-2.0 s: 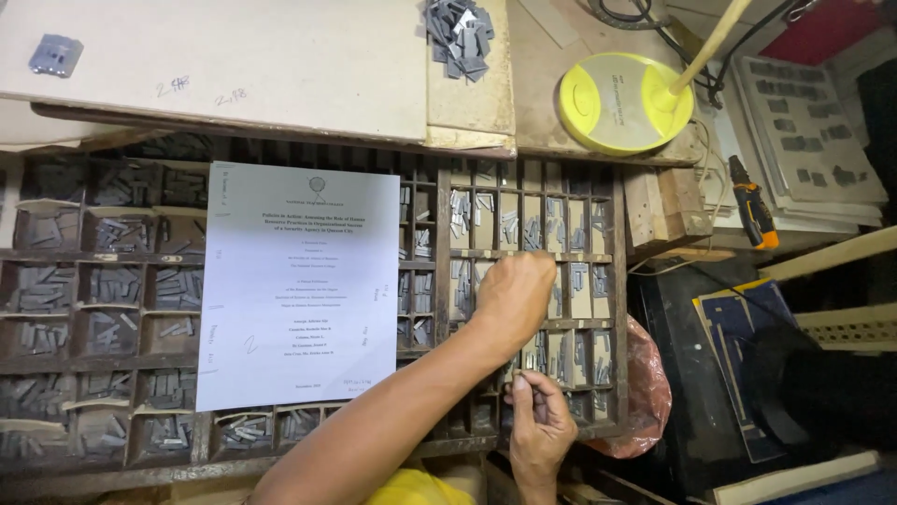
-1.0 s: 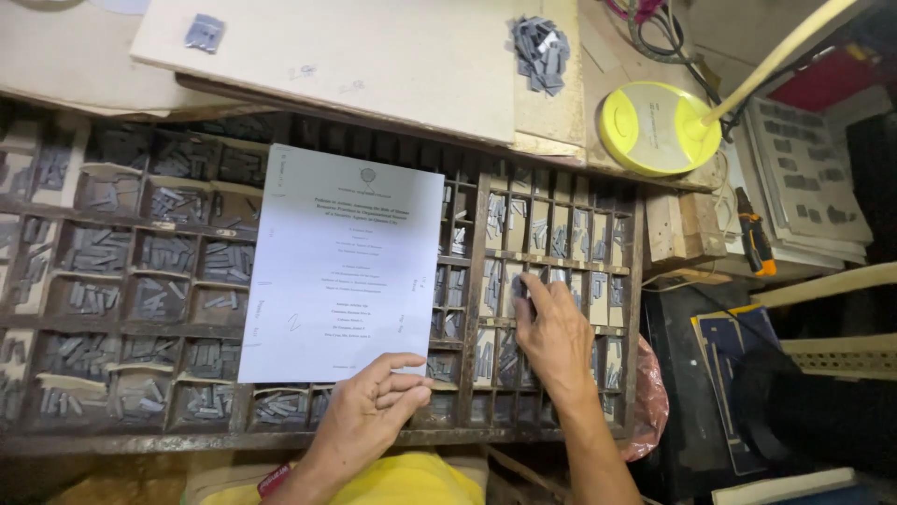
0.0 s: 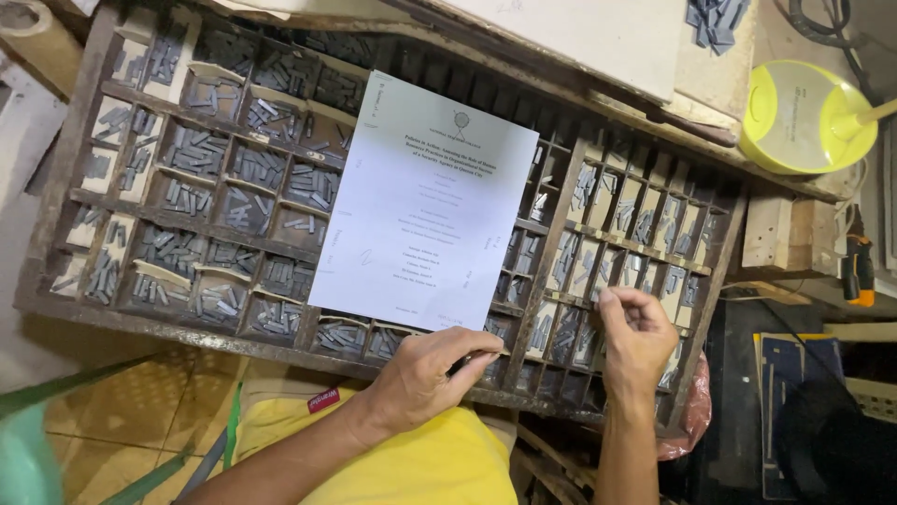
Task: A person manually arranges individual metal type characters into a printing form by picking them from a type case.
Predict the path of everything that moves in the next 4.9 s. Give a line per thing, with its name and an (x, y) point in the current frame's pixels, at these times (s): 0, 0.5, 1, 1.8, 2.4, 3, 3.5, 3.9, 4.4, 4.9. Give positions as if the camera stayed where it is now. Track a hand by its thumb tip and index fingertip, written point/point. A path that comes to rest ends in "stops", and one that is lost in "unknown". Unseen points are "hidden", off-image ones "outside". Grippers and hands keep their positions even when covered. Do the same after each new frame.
small bunch of metal type: (502, 352) (525, 360) (524, 368) (533, 367) (522, 361) (523, 361) (531, 362) (529, 360) (527, 363) (523, 369)
left hand: (494, 364)/(500, 345) (509, 378)/(527, 356) (516, 377)/(524, 352) (520, 381)/(531, 361) (516, 372)/(523, 342) (517, 371)/(525, 345) (520, 382)/(532, 338) (525, 382)/(528, 341) (517, 366)/(521, 350) (513, 370)/(517, 355)
right hand: (606, 295)/(611, 291) (567, 370)/(566, 355) (545, 378)/(539, 370) (532, 380)/(523, 378) (531, 373)/(518, 358) (525, 376)/(520, 361) (543, 371)/(534, 357) (542, 367)/(532, 355) (541, 371)/(532, 357) (535, 375)/(531, 359)

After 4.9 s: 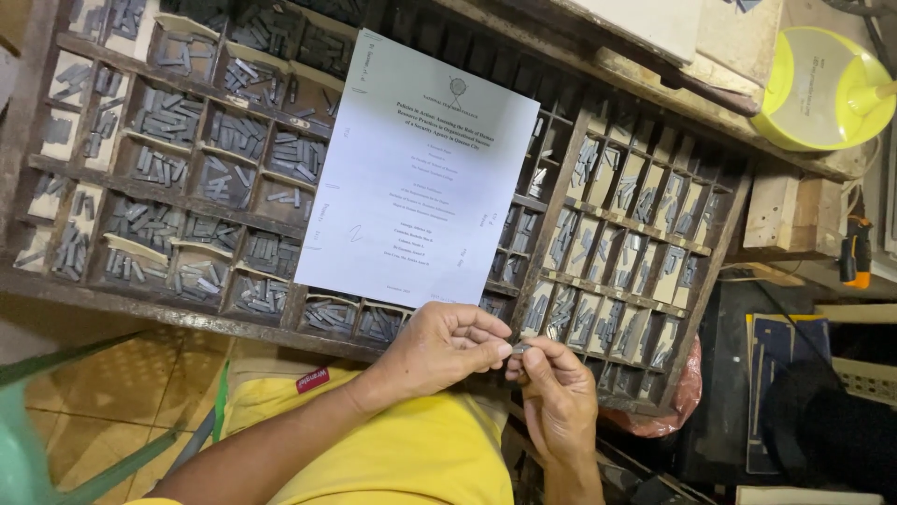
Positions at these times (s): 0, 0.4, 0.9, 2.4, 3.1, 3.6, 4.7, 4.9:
right hand: (530, 356)/(526, 339) (537, 353)/(537, 339) (518, 367)/(520, 351) (516, 367)/(515, 357) stops

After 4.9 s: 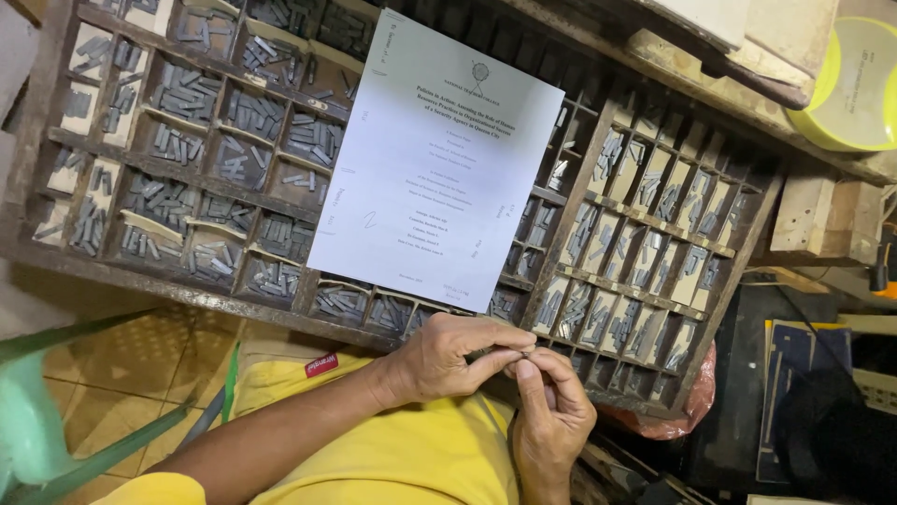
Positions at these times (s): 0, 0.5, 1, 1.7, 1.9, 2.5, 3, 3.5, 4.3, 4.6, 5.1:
small bunch of metal type: (524, 353) (525, 354) (524, 352) (525, 354) (525, 354) (524, 354) (528, 357) (524, 331) (519, 331) stops
left hand: (519, 357)/(533, 338) (518, 354)/(533, 338) (517, 356)/(532, 336) (517, 356)/(530, 338) (517, 356)/(531, 339) (517, 356)/(530, 336) (523, 364)/(532, 346) (508, 342)/(525, 331) (511, 338)/(523, 308) stops
right hand: (526, 365)/(528, 356) (525, 364)/(527, 356) (527, 364)/(529, 356) (527, 365)/(527, 357) (527, 365)/(529, 357) (526, 365)/(533, 352) (531, 366)/(530, 367) (643, 281)/(644, 265) (629, 283)/(635, 270) (622, 264)/(633, 238) (618, 266)/(609, 259)

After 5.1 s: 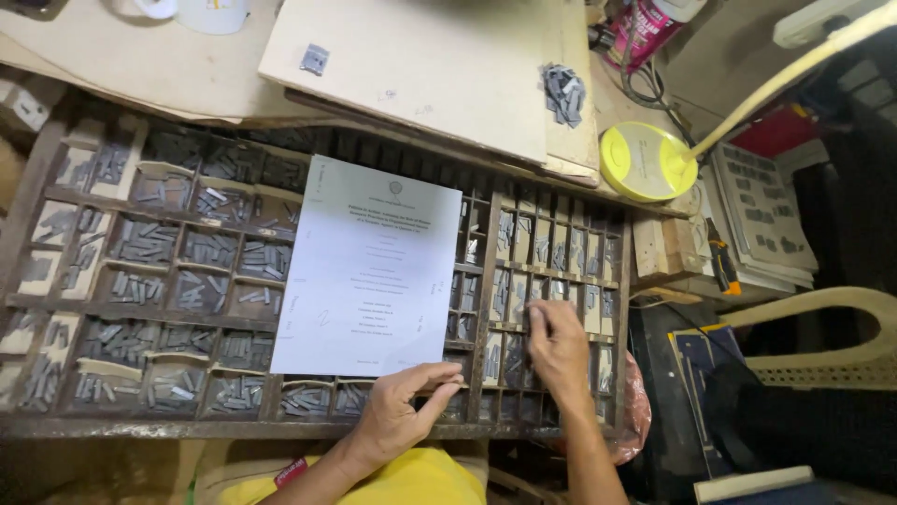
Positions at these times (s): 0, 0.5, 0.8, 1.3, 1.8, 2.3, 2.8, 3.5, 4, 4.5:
small bunch of metal type: (461, 384) (465, 387) (551, 300) (555, 286) (540, 290) (557, 292) (557, 288) (573, 333) (572, 356) hidden
left hand: (458, 391)/(460, 365) (459, 400)/(465, 365) (462, 397)/(460, 355) (463, 397)/(470, 366) (465, 404)/(474, 378) (411, 419)/(420, 395) (356, 406)/(369, 394) (344, 406)/(356, 395) (275, 365)/(273, 334) (283, 372)/(276, 339)
right hand: (535, 314)/(527, 311) (470, 392)/(460, 385) (553, 318)/(544, 322) (567, 291)/(560, 294) (548, 302)/(539, 301) (557, 300)/(551, 297) (555, 300)/(547, 290) (575, 341)/(573, 327) (571, 360)/(574, 350) unknown

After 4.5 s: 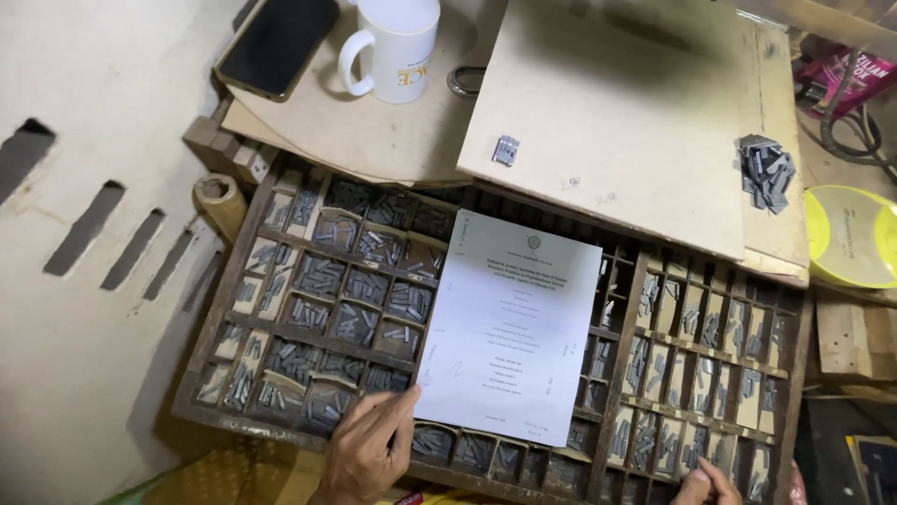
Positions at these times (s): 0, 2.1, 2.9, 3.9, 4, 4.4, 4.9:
small bunch of metal type: hidden (666, 440) (676, 453) (794, 197) (704, 212) (532, 168) (521, 168)
left hand: (414, 415)/(412, 385) (210, 424)/(240, 376) (232, 389)/(246, 354) (304, 332)/(310, 297) (339, 322)/(355, 278) (450, 226)/(480, 151) (457, 224)/(496, 158)

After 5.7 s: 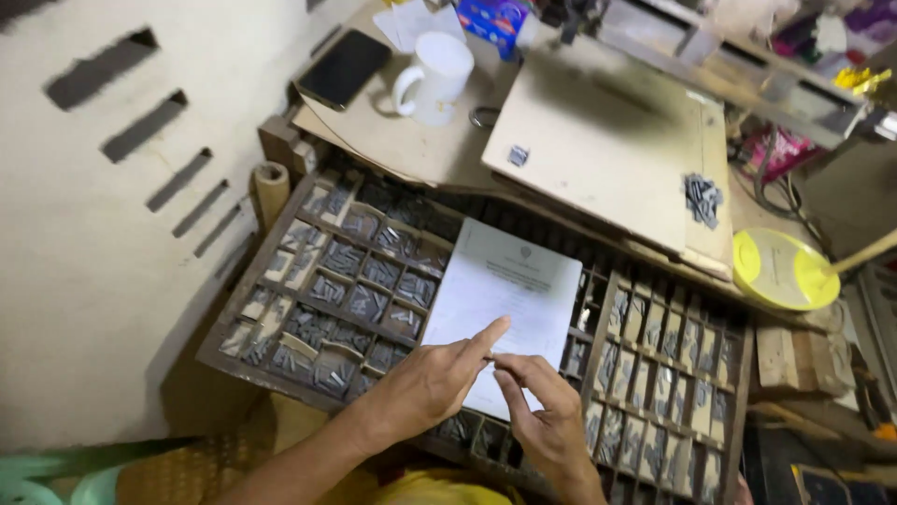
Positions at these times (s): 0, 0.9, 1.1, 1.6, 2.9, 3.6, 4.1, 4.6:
small bunch of metal type: (491, 359) (523, 434) hidden hidden hidden hidden hidden hidden
single metal type piece: hidden hidden hidden (651, 449) (628, 462) hidden hidden hidden
left hand: (466, 370)/(506, 319) (524, 434)/(532, 423) (496, 438)/(505, 416) (491, 437)/(498, 401) (552, 461)/(580, 444) outside/(633, 475) (509, 443)/(528, 437) (511, 440)/(525, 431)
right hand: (500, 375)/(491, 357) (529, 445)/(512, 434) (607, 471)/(601, 458) (648, 459)/(650, 438) (638, 473)/(642, 452) (602, 478)/(587, 472) (707, 362)/(713, 354) (706, 363)/(708, 366)

